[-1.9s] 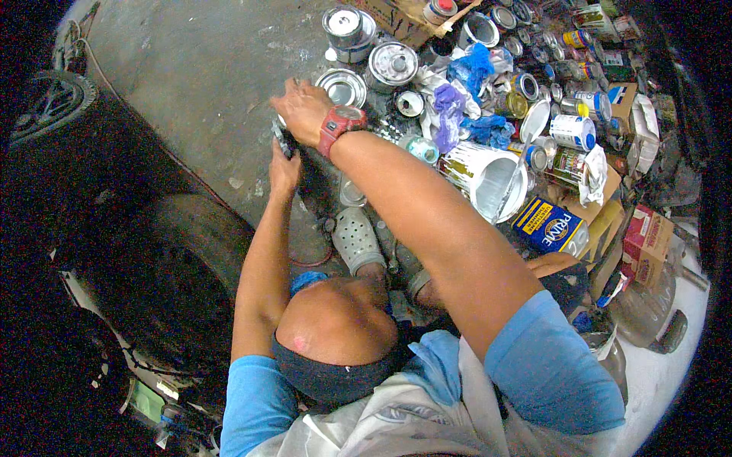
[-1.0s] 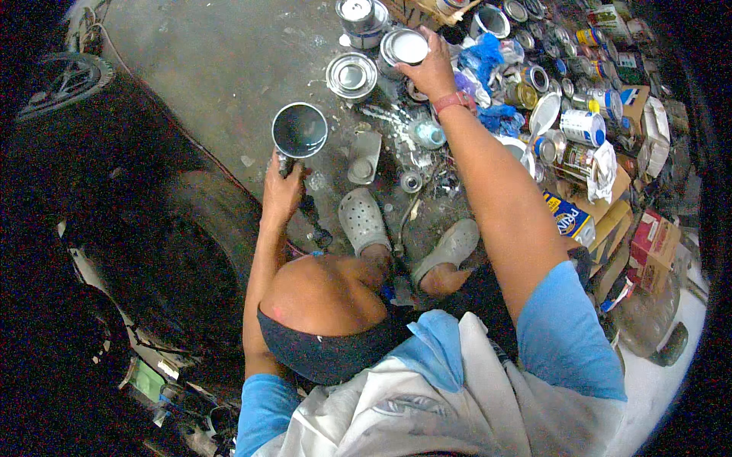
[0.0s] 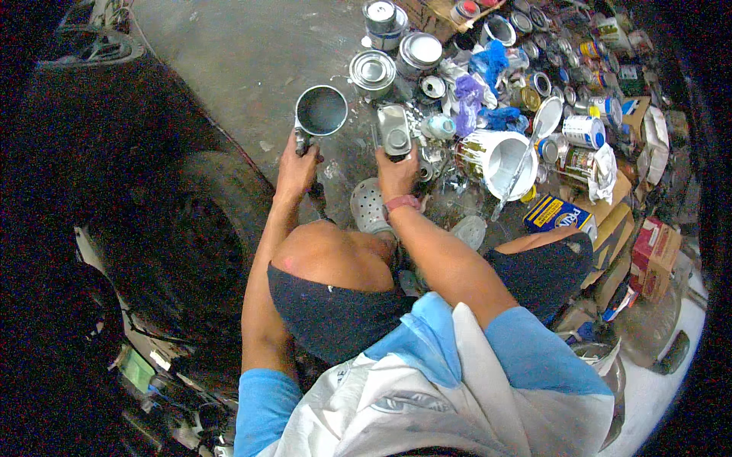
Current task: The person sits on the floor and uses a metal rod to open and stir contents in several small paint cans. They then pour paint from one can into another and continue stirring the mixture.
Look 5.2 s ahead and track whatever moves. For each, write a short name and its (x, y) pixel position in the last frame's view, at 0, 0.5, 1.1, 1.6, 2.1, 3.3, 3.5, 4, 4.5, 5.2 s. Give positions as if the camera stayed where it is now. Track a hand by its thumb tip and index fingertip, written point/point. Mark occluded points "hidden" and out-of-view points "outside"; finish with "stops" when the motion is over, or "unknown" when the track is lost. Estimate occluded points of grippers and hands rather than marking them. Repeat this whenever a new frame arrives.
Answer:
spray gun with metal cup: (318, 118) (328, 90) (362, 77) (387, 87) (388, 91) (380, 94) (379, 94) (374, 91) (368, 89) (361, 88)
green rectangular tin with silver top: (393, 131) (402, 97) (424, 90) (449, 101) (450, 110) (421, 109) (413, 109) (398, 94) (387, 89) (373, 88)
left hand: (314, 147)/(304, 129) (317, 131)/(299, 106) (338, 122)/(316, 88) (352, 129)/(336, 90) (357, 132)/(337, 92) (346, 134)/(336, 100) (346, 134)/(338, 101) (342, 136)/(329, 100) unknown
right hand: (378, 147)/(403, 136) (415, 124)/(442, 70) (447, 113)/(455, 51) (470, 122)/(478, 74) (471, 131)/(471, 80) (453, 125)/(446, 83) (448, 124)/(439, 83) (432, 111)/(423, 71) (426, 105)/(414, 65) (407, 95)/(404, 79)

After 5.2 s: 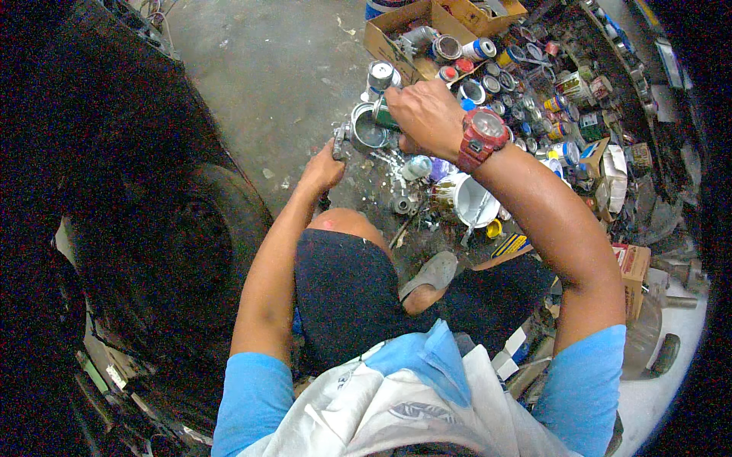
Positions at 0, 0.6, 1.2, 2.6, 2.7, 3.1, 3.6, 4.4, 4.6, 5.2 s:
spray gun with metal cup: (363, 130) (361, 130) (357, 133) (315, 137) (321, 141) (337, 155) (352, 171) (376, 169) stops
green rectangular tin with silver top: (387, 113) (383, 115) (382, 111) (390, 148) (391, 149) stops
small round metal bottle: (401, 205) (401, 205) (401, 205) hidden hidden hidden (406, 207) (417, 168) stops
left hand: (339, 161)/(332, 138) (340, 163)/(332, 142) (336, 163)/(328, 142) (311, 165)/(306, 163) (315, 167)/(311, 166) (331, 176)/(325, 172) (341, 190)/(334, 178) (354, 192)/(348, 172) stops
right hand: (406, 123)/(406, 111) (401, 122)/(399, 106) (398, 129)/(399, 103) (380, 164)/(401, 152) (380, 165)/(401, 155) (370, 187)/(402, 177) (393, 212)/(408, 197) (415, 186)/(423, 153) stops

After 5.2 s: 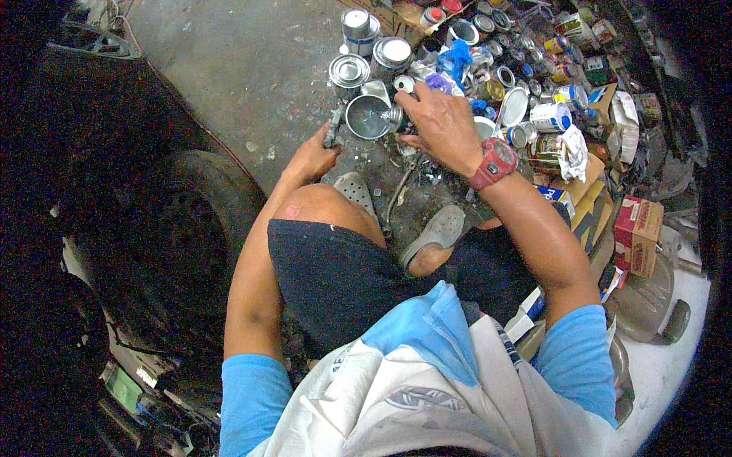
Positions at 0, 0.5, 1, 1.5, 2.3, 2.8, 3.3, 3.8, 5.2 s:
spray gun with metal cup: (360, 120) (360, 122) (336, 111) (324, 76) (389, 52) (392, 76) (410, 90) (419, 85) (430, 56)
small round metal bottle: (399, 117) (399, 118) (407, 150) (391, 144) stops
flat metal stirring rod: (488, 152) (488, 152) (488, 152) (488, 152) (557, 90) (620, 74) (500, 78) (491, 53) (437, 15)
left hand: (337, 150)/(327, 124) (339, 150)/(329, 126) (325, 140)/(316, 123) (322, 109)/(315, 109) (362, 85)/(358, 82) (368, 100)/(360, 94) (385, 111)/(381, 95) (388, 103)/(382, 90) (390, 84)/(385, 84)
right hand: (408, 137)/(406, 101) (400, 139)/(403, 101) (396, 159)/(409, 135) (392, 160)/(418, 145) (561, 154)/(551, 153) (673, 84)/(664, 77) (509, 68)/(508, 61) (510, 34)/(504, 26) outside

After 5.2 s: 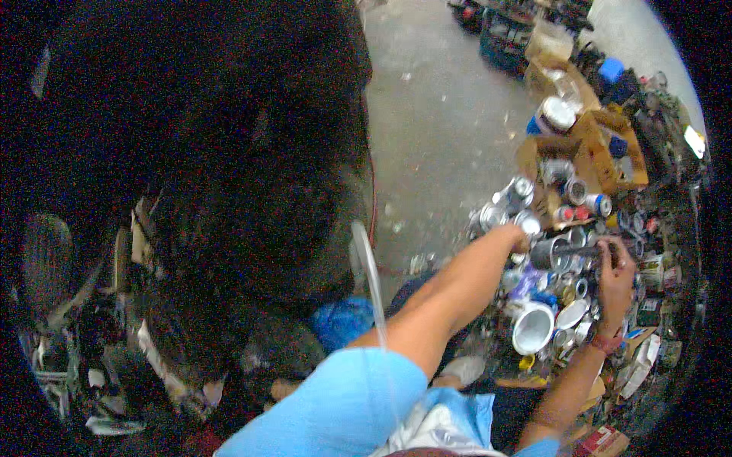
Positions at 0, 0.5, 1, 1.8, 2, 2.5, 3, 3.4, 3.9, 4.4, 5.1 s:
spray gun with metal cup: (550, 252) (553, 248) (557, 249) (533, 254) stops
flat metal stirring rod: (581, 251) hidden hidden (589, 264) (592, 272) (588, 268) stops
left hand: (516, 254)/(511, 251) (521, 253)/(519, 249) (518, 249)/(511, 243) (507, 252)/(503, 240) (507, 253)/(502, 242) (506, 254)/(501, 246) (507, 255)/(494, 251) (508, 256)/(500, 251) stops
right hand: (603, 242)/(600, 243) (619, 246)/(620, 228) (622, 244)/(615, 231) (617, 270)/(619, 261) (617, 275)/(618, 269) (613, 275)/(616, 265) stops

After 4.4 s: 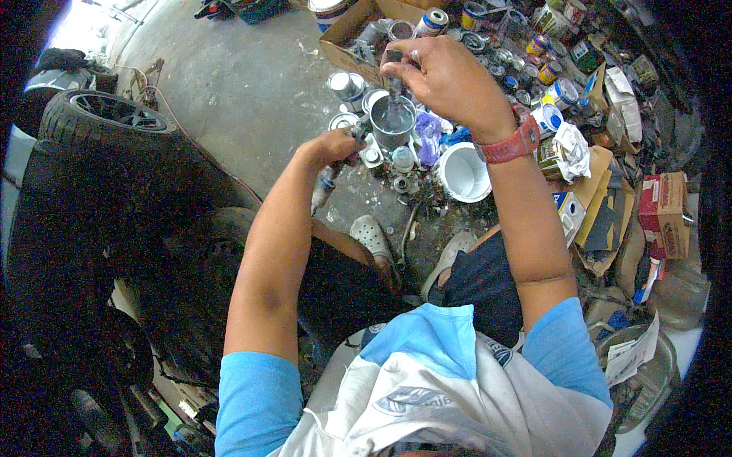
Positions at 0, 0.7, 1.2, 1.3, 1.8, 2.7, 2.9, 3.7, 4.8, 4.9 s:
right hand: (387, 65)/(391, 56) (387, 63)/(390, 55) (387, 64)/(389, 59) (391, 68)/(392, 59) (391, 64)/(400, 59) (389, 83)/(418, 84) (390, 83)/(418, 82) (391, 85)/(410, 77) (382, 93)/(402, 84) (383, 87)/(402, 78)

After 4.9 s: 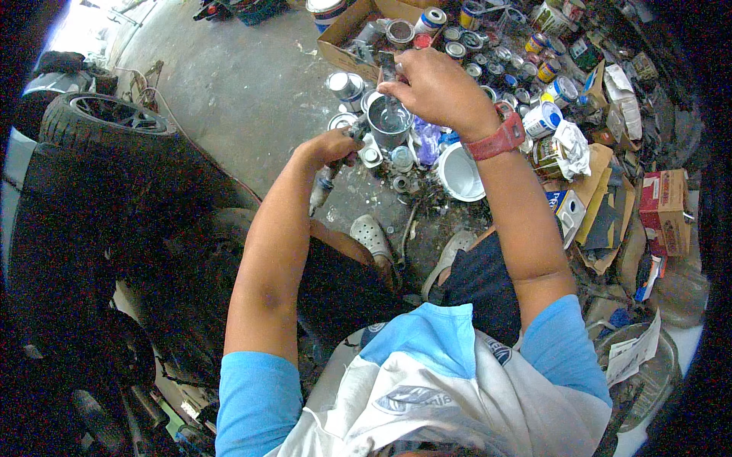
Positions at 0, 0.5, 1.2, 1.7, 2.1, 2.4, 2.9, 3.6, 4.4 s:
flat metal stirring rod: (387, 88) (388, 87) (401, 73) (390, 82) (391, 83) (389, 85) (386, 86) (384, 86) (391, 78)
right hand: (380, 87)/(400, 77) (378, 86)/(398, 76) (389, 64)/(418, 66) (382, 77)/(402, 73) (382, 84)/(398, 76) (382, 84)/(400, 75) (380, 84)/(397, 77) (381, 87)/(398, 77) (386, 84)/(405, 77)

